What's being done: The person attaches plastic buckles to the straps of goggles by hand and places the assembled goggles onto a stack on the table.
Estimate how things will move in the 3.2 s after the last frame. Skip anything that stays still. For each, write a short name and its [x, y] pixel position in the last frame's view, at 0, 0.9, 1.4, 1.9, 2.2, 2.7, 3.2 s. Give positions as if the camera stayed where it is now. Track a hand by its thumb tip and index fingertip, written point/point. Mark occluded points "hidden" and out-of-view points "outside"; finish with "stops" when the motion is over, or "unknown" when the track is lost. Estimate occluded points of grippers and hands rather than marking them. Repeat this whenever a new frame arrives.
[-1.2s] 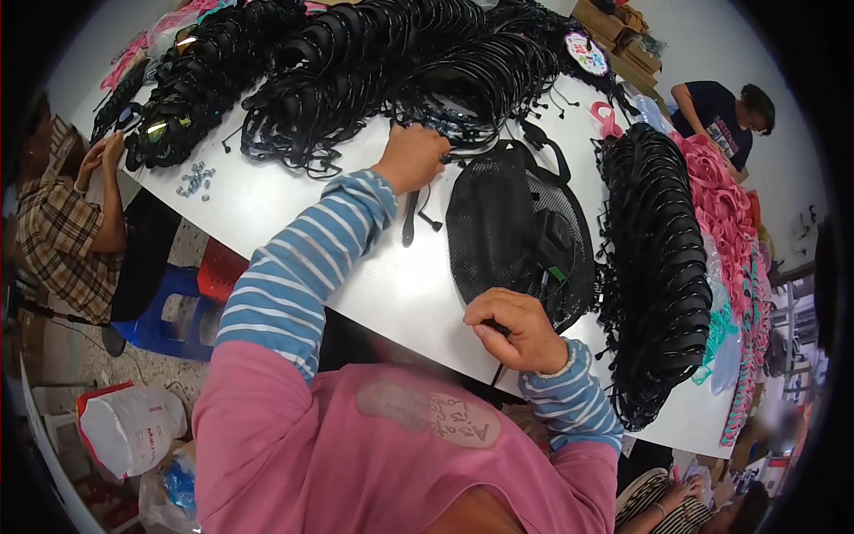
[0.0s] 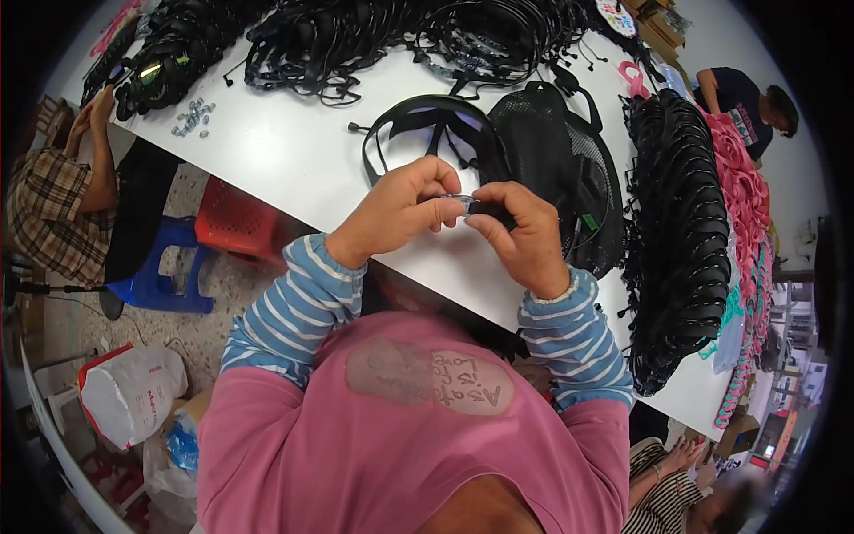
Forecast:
black goggles with strap: [434, 123] [446, 136] [460, 149] [463, 152] [457, 154] stops
left hand: [458, 207]/[459, 193] [477, 231]/[493, 221] [483, 250]/[480, 245] [490, 260]/[481, 263] [486, 260]/[484, 256] [478, 252]/[473, 245] [491, 235]/[480, 242]
right hand: [473, 224]/[479, 197] [498, 241]/[508, 221] [489, 258]/[496, 239] [500, 268]/[503, 255] [510, 259]/[511, 244] [501, 250]/[496, 236] [504, 247]/[498, 249]

